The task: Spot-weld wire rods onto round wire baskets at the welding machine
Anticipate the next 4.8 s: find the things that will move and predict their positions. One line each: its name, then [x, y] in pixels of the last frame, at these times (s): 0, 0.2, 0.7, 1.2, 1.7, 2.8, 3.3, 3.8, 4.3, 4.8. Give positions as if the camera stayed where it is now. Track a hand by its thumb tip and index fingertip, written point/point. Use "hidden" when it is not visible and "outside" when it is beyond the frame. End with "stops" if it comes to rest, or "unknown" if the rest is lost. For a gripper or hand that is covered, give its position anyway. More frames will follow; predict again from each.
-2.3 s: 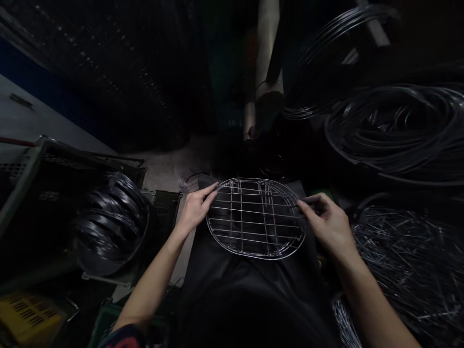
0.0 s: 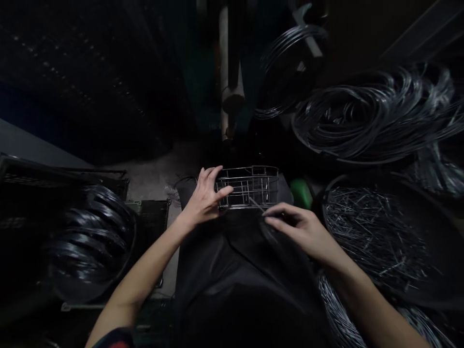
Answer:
oval wire basket: [246, 188] [244, 188] [241, 186] [240, 169] [238, 173] [238, 153] [234, 146] [234, 146] [230, 148] [230, 149]
short wire rod: [257, 205] [245, 199] [238, 189] [236, 172] [233, 173] [232, 148] [225, 142] hidden hidden hidden
left hand: [225, 207]/[236, 188] [226, 208]/[234, 189] [228, 203]/[232, 180] [223, 187]/[225, 161] [222, 192]/[224, 163] [221, 171]/[222, 140] [216, 162]/[217, 129] [220, 162]/[213, 127] [207, 158]/[202, 151] [204, 159]/[201, 161]
right hand: [268, 216]/[265, 210] [247, 208]/[245, 205] [242, 204]/[235, 197] [241, 187]/[231, 182] [240, 189]/[231, 182] [237, 164]/[228, 159] [233, 152]/[227, 149] [260, 155]/[260, 146] [267, 158]/[265, 156] [266, 151]/[265, 149]

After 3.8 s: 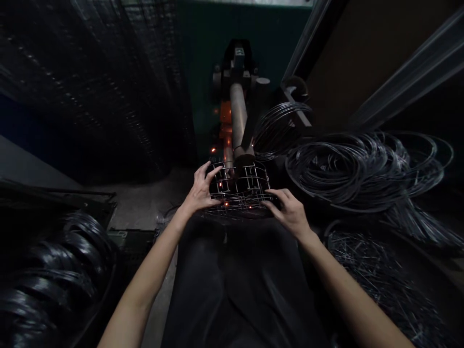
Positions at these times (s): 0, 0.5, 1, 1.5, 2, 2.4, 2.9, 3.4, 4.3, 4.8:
left hand: [223, 201]/[219, 168] [211, 197]/[207, 190] [209, 199]/[205, 199] [206, 202]/[206, 199] [203, 203]/[197, 192] [207, 214]/[194, 190] [204, 214]/[199, 200] [201, 210]/[199, 200] [203, 208]/[190, 186] [209, 210]/[199, 172]
right hand: [263, 200]/[263, 190] [270, 202]/[267, 200] [269, 195]/[267, 193] [270, 196]/[269, 193] [270, 203]/[271, 184] [269, 204]/[271, 186] [273, 208]/[271, 206] [271, 202]/[272, 199] [270, 197]/[272, 192] [269, 198]/[269, 165]

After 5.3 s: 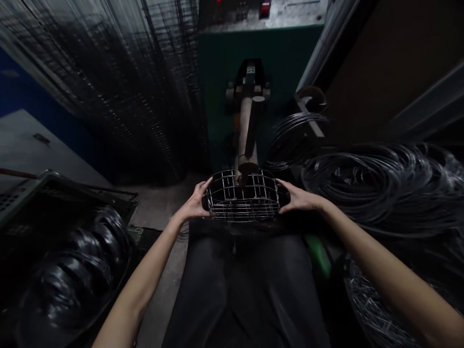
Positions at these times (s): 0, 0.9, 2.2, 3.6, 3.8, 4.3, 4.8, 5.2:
oval wire basket: [241, 196] [247, 239] [244, 241] [242, 245] [241, 245] [242, 244] [242, 241] [247, 237]
left hand: [215, 215]/[211, 177] [212, 261]/[215, 216] [225, 255]/[219, 252] [224, 264]/[221, 253] [222, 254]/[220, 253] [221, 254]/[219, 253] [220, 251]/[215, 248] [221, 248]/[216, 245]
right hand: [279, 211]/[273, 177] [291, 270]/[286, 225] [261, 254]/[247, 248] [251, 260]/[246, 255] [250, 258]/[247, 252] [254, 255]/[245, 252] [272, 262]/[273, 243] [290, 264]/[290, 252]

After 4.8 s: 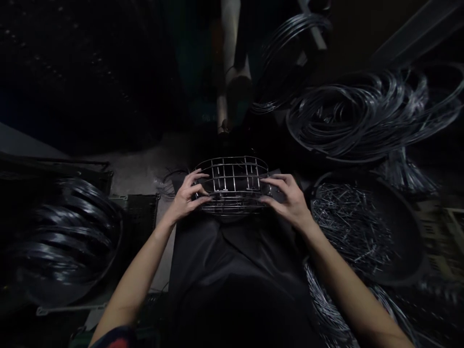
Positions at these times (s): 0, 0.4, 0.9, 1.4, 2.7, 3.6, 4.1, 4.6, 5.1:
oval wire basket: [231, 186] [236, 181] [236, 179] [236, 177] [234, 189] [226, 133] [227, 131] [225, 133] [222, 162]
left hand: [211, 198]/[206, 197] [211, 195]/[206, 194] [209, 196]/[198, 161] unknown
right hand: [260, 197]/[261, 182] [274, 196]/[274, 187] [273, 198]/[271, 181] [276, 192]/[274, 185] [271, 200]/[269, 160] [262, 147]/[263, 110] [263, 142]/[262, 107] [294, 172]/[283, 181] [281, 199]/[275, 192]

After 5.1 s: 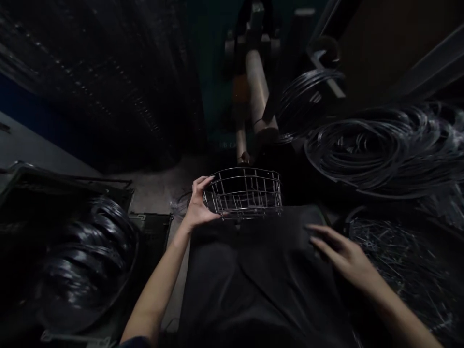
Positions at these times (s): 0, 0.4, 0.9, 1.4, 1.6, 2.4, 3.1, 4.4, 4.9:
oval wire basket: [243, 193] [252, 198] [251, 185] [251, 185] [250, 187] [249, 180] [246, 171] hidden hidden
short wire rod: hidden [255, 203] [255, 190] [252, 189] [251, 189] [250, 176] [254, 164] hidden hidden
left hand: [227, 214]/[212, 177] [242, 216]/[245, 188] [243, 205]/[241, 177] [242, 205]/[240, 177] [241, 207]/[238, 179] [240, 197]/[237, 168] [238, 183]/[235, 154] unknown
right hand: [310, 238]/[301, 228] [259, 215]/[251, 205] [262, 207]/[253, 199] [262, 202]/[253, 196] [261, 202]/[252, 197] [258, 191]/[248, 186] [259, 174]/[255, 171] [404, 227]/[405, 224] [413, 216]/[407, 215]

